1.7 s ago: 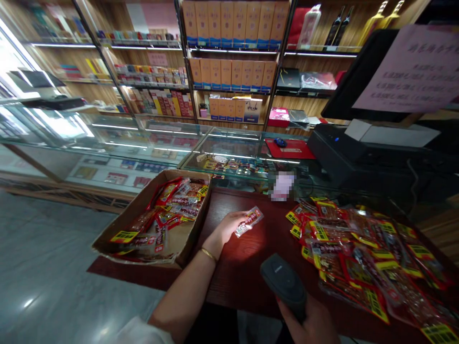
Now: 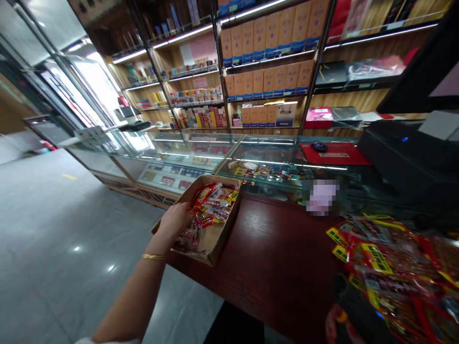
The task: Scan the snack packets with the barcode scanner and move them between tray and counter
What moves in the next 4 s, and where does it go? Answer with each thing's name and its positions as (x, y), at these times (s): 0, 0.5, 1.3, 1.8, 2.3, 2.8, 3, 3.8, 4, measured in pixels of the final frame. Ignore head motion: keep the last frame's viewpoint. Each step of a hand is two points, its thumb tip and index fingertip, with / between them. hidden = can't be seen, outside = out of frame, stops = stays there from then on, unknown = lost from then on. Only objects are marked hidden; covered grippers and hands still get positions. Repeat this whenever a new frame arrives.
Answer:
black handheld barcode scanner: hidden hidden (337, 301) (357, 316) (354, 311) (352, 302) (350, 305) (362, 316) (362, 315)
yellow-ended snack packet: hidden (209, 200) (292, 236) (296, 248) (291, 233) (290, 229) (299, 229) hidden hidden
left hand: (194, 215)/(195, 211) (202, 210)/(205, 210) (273, 230)/(286, 228) (286, 254)/(286, 234) (279, 238)/(286, 226) (280, 235)/(285, 226) (296, 228)/(294, 220) (242, 211)/(246, 206) (192, 224)/(190, 220)

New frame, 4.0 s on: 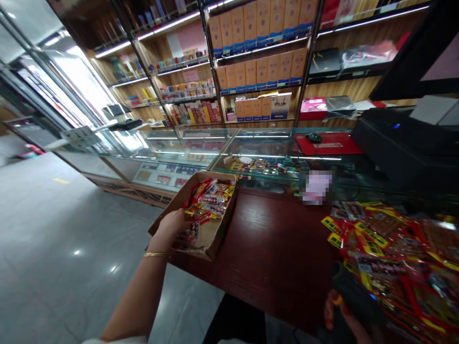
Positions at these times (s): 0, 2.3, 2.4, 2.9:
black handheld barcode scanner: (355, 296) (341, 291) (334, 285) (312, 262)
yellow-ended orange snack packet: (186, 220) (265, 228) stops
left hand: (188, 221)/(187, 218) (275, 208)/(288, 223) (276, 209)/(288, 223) (278, 212)/(290, 225)
right hand: (336, 299)/(334, 303) (329, 306)/(325, 305) (323, 298)/(321, 298) (307, 273)/(305, 275)

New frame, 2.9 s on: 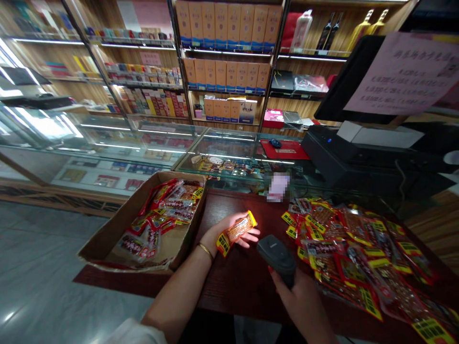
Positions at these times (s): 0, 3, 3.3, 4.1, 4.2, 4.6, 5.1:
black handheld barcode scanner: (277, 257) (302, 275) (288, 272) (272, 263) (270, 260) (300, 273) (315, 281)
clear snack packet with dark red label: (132, 246) (254, 217) (247, 221) (247, 221) (247, 221) (266, 216) hidden
left hand: (247, 213)/(258, 225) (257, 216)/(259, 211) (249, 218)/(251, 215) (249, 219)/(252, 218) (249, 218)/(252, 218) (267, 215)/(268, 209) (291, 221)/(295, 204)
right hand: (274, 269)/(271, 270) (294, 278)/(286, 276) (280, 281)/(277, 288) (269, 277)/(267, 275) (268, 274)/(266, 272) (296, 274)/(285, 272) (305, 285)/(298, 282)

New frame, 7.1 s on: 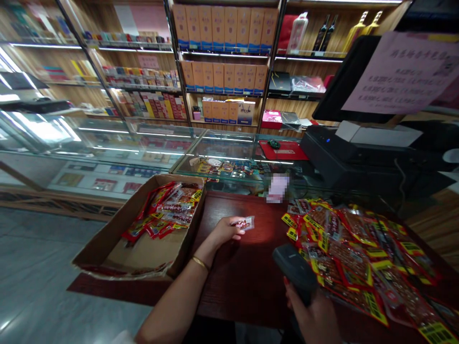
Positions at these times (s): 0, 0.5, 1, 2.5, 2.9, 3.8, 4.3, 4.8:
black handheld barcode scanner: (295, 269) (284, 260) (277, 251) (281, 251) (307, 268) hidden hidden (304, 273)
clear snack packet with dark red label: (243, 224) (245, 225) (250, 230) (251, 228) (267, 219) hidden hidden hidden
red-bordered snack packet: hidden hidden hidden hidden hidden hidden (170, 220) (156, 215)
left hand: (245, 234)/(248, 222) (246, 236)/(250, 223) (250, 240)/(255, 229) (251, 234)/(252, 226) (268, 223)/(266, 217) (172, 190)/(170, 187) (163, 235)/(178, 211) (160, 224)/(164, 216)
right hand: (286, 283)/(288, 292) (278, 271)/(277, 278) (272, 258)/(271, 265) (273, 257)/(274, 269) (304, 268)/(289, 267) unknown

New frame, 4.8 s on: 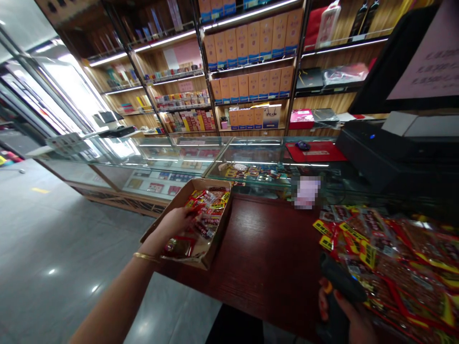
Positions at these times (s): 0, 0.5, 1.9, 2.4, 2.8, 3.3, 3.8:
black handheld barcode scanner: (341, 284) (338, 282) (326, 290) (321, 284) (311, 272) (312, 272) (306, 264)
red-bordered snack packet: (194, 210) (227, 193) (270, 215) (273, 216) (278, 223) (280, 222) (283, 224)
left hand: (197, 218)/(200, 212) (223, 201)/(226, 196) (271, 219)/(273, 212) (274, 221)/(277, 215) (280, 226)/(284, 220) (282, 228)/(286, 220) (284, 228)/(290, 222)
right hand: (331, 289)/(325, 289) (329, 286)/(319, 285) (314, 301)/(310, 312) (312, 294)/(310, 309) (302, 280)/(302, 291) (304, 281)/(304, 291) (299, 272)/(298, 277)

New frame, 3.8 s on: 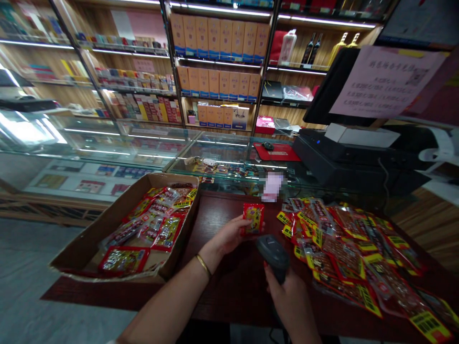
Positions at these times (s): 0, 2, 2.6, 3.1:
black handheld barcode scanner: (273, 255) (313, 276) (309, 274) (280, 280)
red-bordered snack packet: (252, 219) (338, 217) stops
clear snack packet with dark red label: (123, 232) hidden (251, 222) (246, 225)
right hand: (268, 264)/(265, 270) (301, 278)/(297, 276) (300, 277)/(294, 273) (273, 296)/(274, 302)

